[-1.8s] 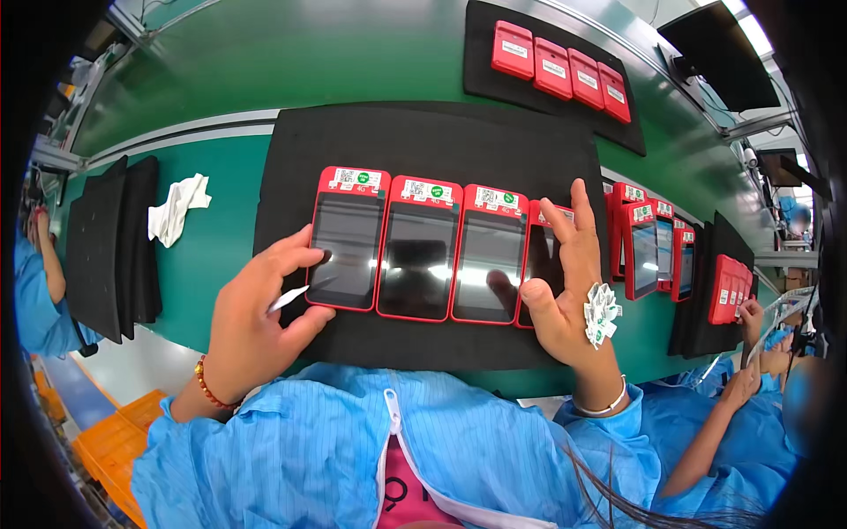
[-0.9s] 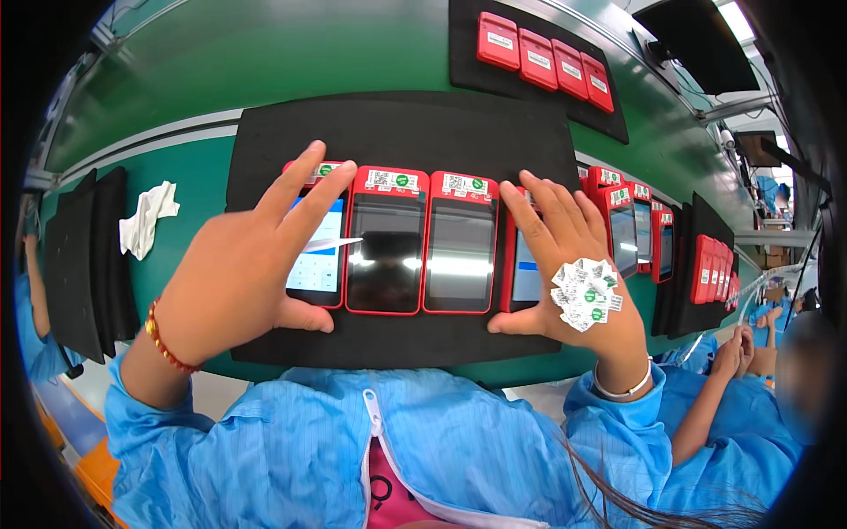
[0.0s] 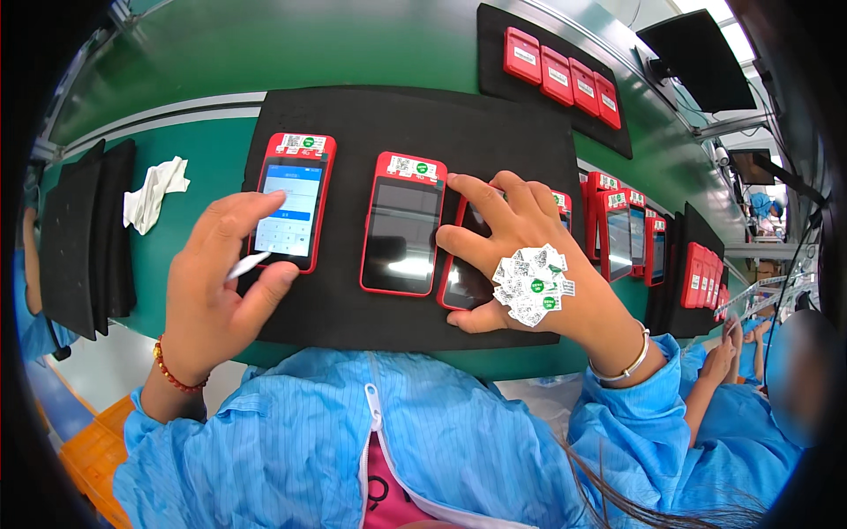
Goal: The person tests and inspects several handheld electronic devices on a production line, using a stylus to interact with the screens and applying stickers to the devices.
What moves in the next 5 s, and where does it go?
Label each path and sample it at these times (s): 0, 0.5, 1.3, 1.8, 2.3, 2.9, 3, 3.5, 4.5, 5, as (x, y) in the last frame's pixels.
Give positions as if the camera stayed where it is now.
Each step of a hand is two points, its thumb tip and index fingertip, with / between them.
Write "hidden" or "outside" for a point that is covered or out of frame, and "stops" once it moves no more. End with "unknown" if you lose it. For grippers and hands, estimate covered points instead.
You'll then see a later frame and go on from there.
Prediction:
white stylus: (247, 264) (211, 264) (414, 334) (251, 238) (287, 175) (252, 250) (244, 249) (223, 238) (262, 261) (232, 291)
red handheld terminal: (291, 204) (291, 204) (291, 204) (291, 204) (300, 224) (305, 221) (297, 222) (271, 213) (315, 216) (289, 233)
red handheld terminal: (404, 225) (402, 234) (415, 230) (373, 229) stops
red handheld terminal: (472, 251) (445, 228) stops
red handheld terminal: (559, 221) (559, 221) (545, 247) (528, 226) (506, 233) (506, 226) (496, 222) (477, 227) (519, 227) (506, 233)
white QR sticker with green dot: (303, 143) (303, 143) (303, 143) (303, 143) (307, 162) (309, 162) (302, 163) (284, 161) (318, 154) (297, 171)
white QR sticker with green dot: (413, 168) (418, 172) (425, 177) (377, 170) stops
white QR sticker with green dot: (561, 201) (561, 201) (554, 202) (531, 176) (510, 179) (510, 176) (498, 170) (479, 171) (523, 174) (509, 182)
left hand: (288, 271)/(279, 198) (264, 288)/(226, 194) (374, 327)/(413, 285) (303, 291)/(246, 158) (334, 266)/(295, 135) (294, 308)/(270, 216) (288, 305)/(265, 215) (252, 284)/(239, 220) (271, 266)/(281, 215) (237, 285)/(261, 228)
right hand: (465, 316)/(456, 244) (396, 319)/(378, 222) (488, 330)/(528, 219) (480, 294)/(525, 167) (473, 290)/(502, 174) (529, 225)/(515, 162) (522, 214)/(507, 160) (486, 204)/(485, 160) (544, 201)/(536, 149) (576, 235)/(525, 157)

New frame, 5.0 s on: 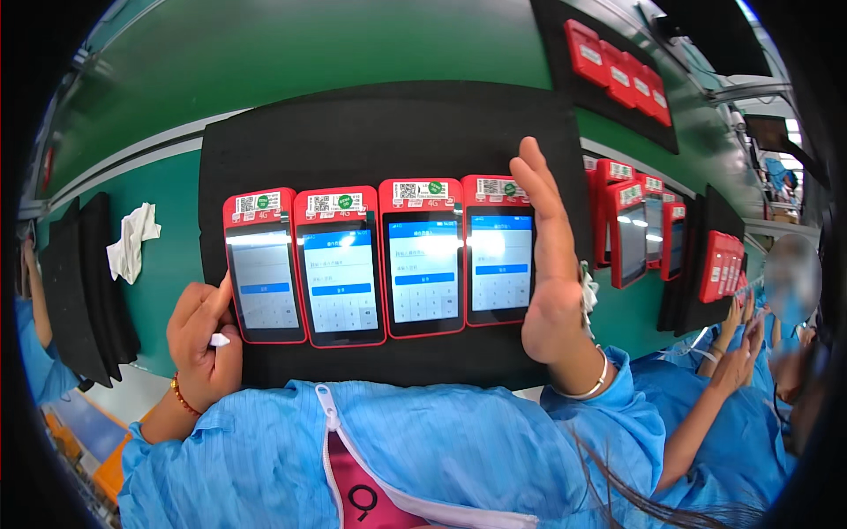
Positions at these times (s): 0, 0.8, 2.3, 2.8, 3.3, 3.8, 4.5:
white stylus: (218, 340) (221, 342) (302, 347) (310, 358) (328, 364) (320, 370) (317, 373)
red handheld terminal: (265, 267) (268, 266) (240, 244) stops
white QR sticker with green dot: (258, 204) (263, 198) (232, 184) stops
left hand: (224, 329)/(234, 271) (233, 320)/(231, 268) (308, 368)/(299, 309) (322, 353)/(305, 324) (328, 349)/(293, 349) (322, 349)/(280, 356) (325, 352)/(276, 361)
right hand: (577, 286)/(518, 156) (590, 347)/(521, 157) (459, 341)/(418, 184) (448, 343)/(413, 191) (446, 340)/(409, 194) (444, 344)/(399, 198) (446, 339)/(396, 200)

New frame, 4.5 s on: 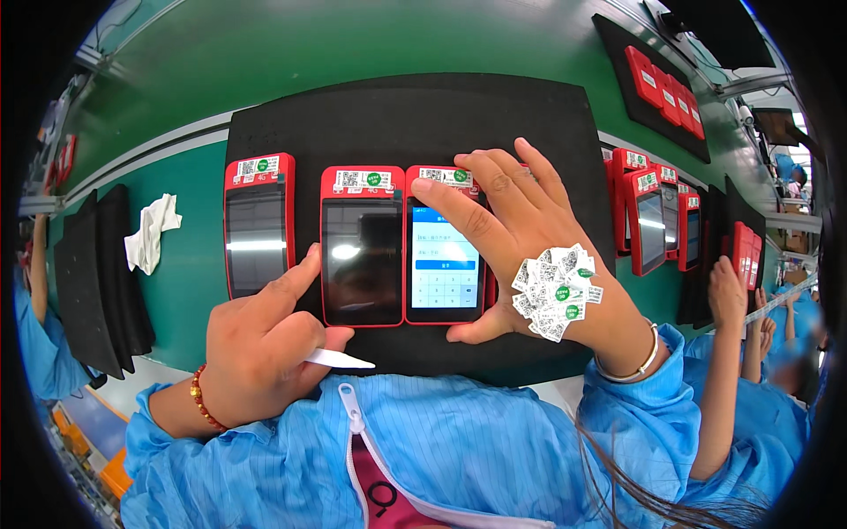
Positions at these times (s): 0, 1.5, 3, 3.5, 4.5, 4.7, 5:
white stylus: (336, 360) (279, 192) (508, 197) (463, 194) (361, 192) (385, 145) (429, 185)
white QR sticker with green dot: hidden (526, 179) (526, 179) (597, 272) hidden hidden hidden
left hand: (345, 339)/(295, 346) (312, 265)/(292, 155) (465, 195)/(503, 175) (516, 290)/(573, 242) (344, 218)/(393, 188) (375, 168)/(398, 130) (409, 186)/(436, 163)
right hand: (468, 328)/(419, 182) (512, 262)/(560, 153) (506, 259)/(532, 163) (509, 245)/(512, 168) (459, 340)/(429, 212) stops

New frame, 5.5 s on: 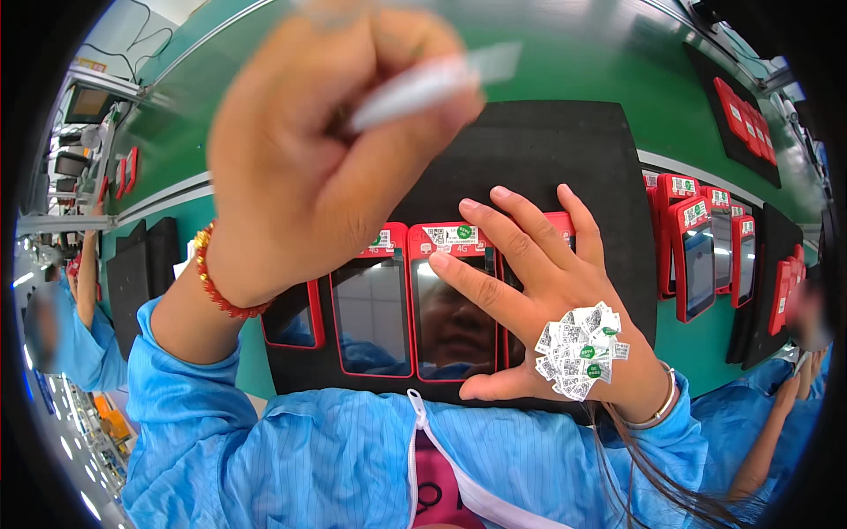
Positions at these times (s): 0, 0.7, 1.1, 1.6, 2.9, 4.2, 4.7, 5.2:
white stylus: (417, 90) (588, 403) (327, 246) hidden (352, 240) hidden hidden (266, 206)
white QR sticker with green dot: (451, 234) (613, 342) hidden hidden hidden hidden hidden hidden
left hand: (454, 155)/(473, 129) (513, 371)/(560, 334) (290, 257)/(310, 239) (289, 269)/(320, 245) (327, 245)/(349, 222) (234, 247)/(251, 230) (242, 246)/(262, 223) (269, 226)/(276, 190)
right hand: (466, 389)/(443, 261) (480, 339)/(471, 257) (430, 405)/(411, 275) (411, 393)/(362, 258) (417, 389)/(351, 270) (335, 375)/(283, 269) (333, 356)/(281, 253) (340, 350)/(279, 258)

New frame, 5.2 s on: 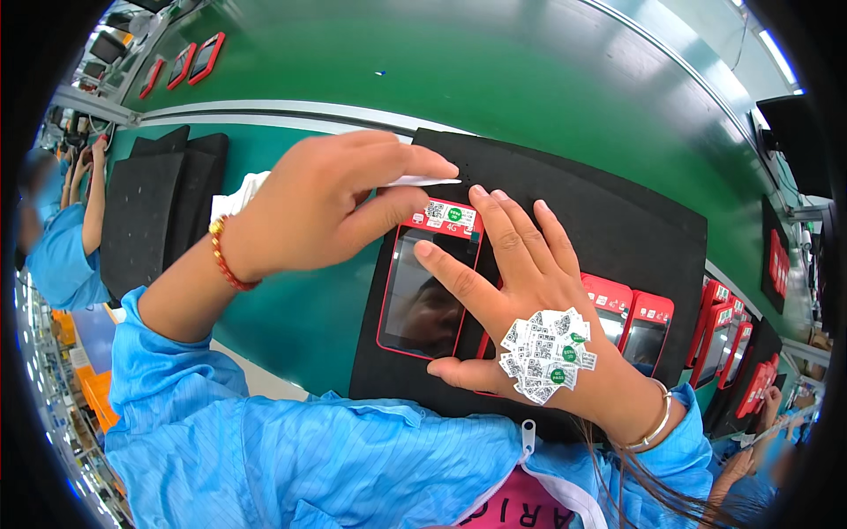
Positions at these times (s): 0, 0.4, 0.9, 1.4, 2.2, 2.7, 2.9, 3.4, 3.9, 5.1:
white stylus: (421, 181) (462, 187) (424, 219) (442, 424) (299, 302) outside (513, 18) (429, 135) (393, 123) (359, 14)
red handheld terminal: (429, 279) (429, 279) (429, 279) (429, 279) (448, 300) (570, 17) (599, 37) (674, 110) stops
red handheld terminal: (487, 340) (487, 340) (487, 340) (496, 338) (516, 333) (635, 81) (641, 82) (704, 147) stops
red handheld terminal: hidden hidden hidden hidden (619, 401) (692, 137) (676, 114) (724, 170) stops
red handheld terminal: (644, 335) (644, 335) (644, 335) (644, 335) (636, 380) (722, 168) (703, 137) (751, 205) stops
black foam tray: (532, 288) (532, 288) (532, 288) (532, 288) (546, 310) (633, 129) (641, 111) (693, 158) stops
red handheld terminal: (712, 343) (712, 343) (712, 343) (712, 343) (712, 343) (712, 343) (712, 343) (714, 342) (607, 258) (407, 236)
red handheld terminal: hidden hidden hidden hidden (693, 303) (693, 303) (693, 303) (693, 303) (693, 303) (702, 322)
white QR sticker with green dot: (449, 214) (449, 214) (453, 213) (534, 350) hidden hidden hidden hidden hidden hidden
left hand: (411, 203)/(444, 171) (467, 203)/(479, 185) (401, 208)/(417, 198) (449, 384)/(484, 369) (335, 352)/(354, 260) (431, 17)/(451, 23) (548, 56)/(545, 45) (454, 181)/(462, 124) (443, 167)/(440, 119) (405, 36)/(393, 2)
right hand: (447, 360)/(424, 248) (447, 362)/(419, 252) (443, 356)/(425, 246) (463, 345)/(456, 251) (645, 394)/(665, 350) (734, 199)/(727, 174) (715, 155)/(711, 142) (695, 348)/(723, 329) (596, 303)/(636, 272) (680, 346)/(702, 352)

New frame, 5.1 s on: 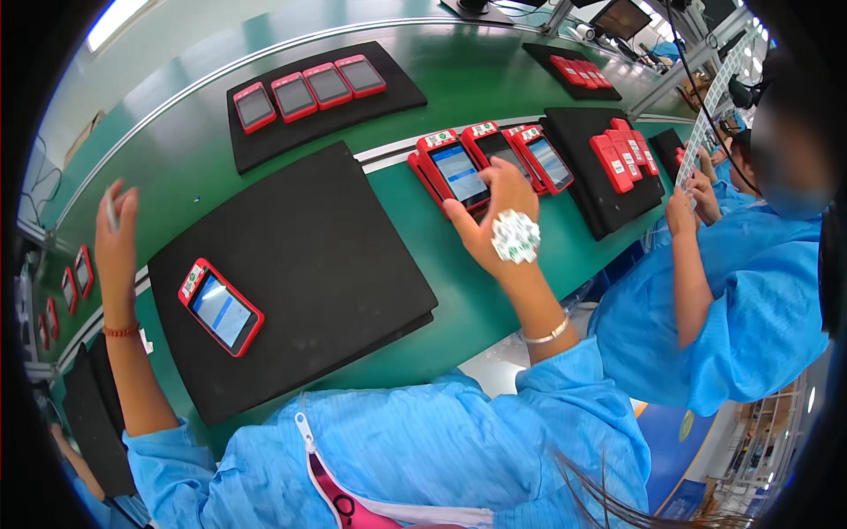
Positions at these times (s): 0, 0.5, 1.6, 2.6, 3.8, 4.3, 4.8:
white stylus: (111, 212) (133, 267) (138, 281) (149, 280) (235, 319) (203, 347) (218, 358)
red handheld terminal: (221, 307) (221, 307) (221, 307) (221, 307) (240, 306) (237, 302) (245, 303)
red handheld terminal: (454, 172) (424, 169) (279, 282) stops
red handheld terminal: (430, 184) (408, 178) (302, 278) (353, 265) stops
red handheld terminal: hidden hidden (413, 182) (325, 260) (357, 235) stops
left hand: (133, 207)/(124, 188) (166, 254)/(141, 192) (146, 265)/(153, 255) (160, 267)/(160, 254) (276, 357)/(212, 262) (256, 378)/(198, 303) (256, 379)/(223, 310)
right hand: (448, 206)/(476, 188) (419, 201)/(443, 177) (292, 346)/(300, 270) (342, 292)/(346, 226) (367, 323)/(346, 204) (366, 270)/(371, 183) (374, 221)/(366, 178)

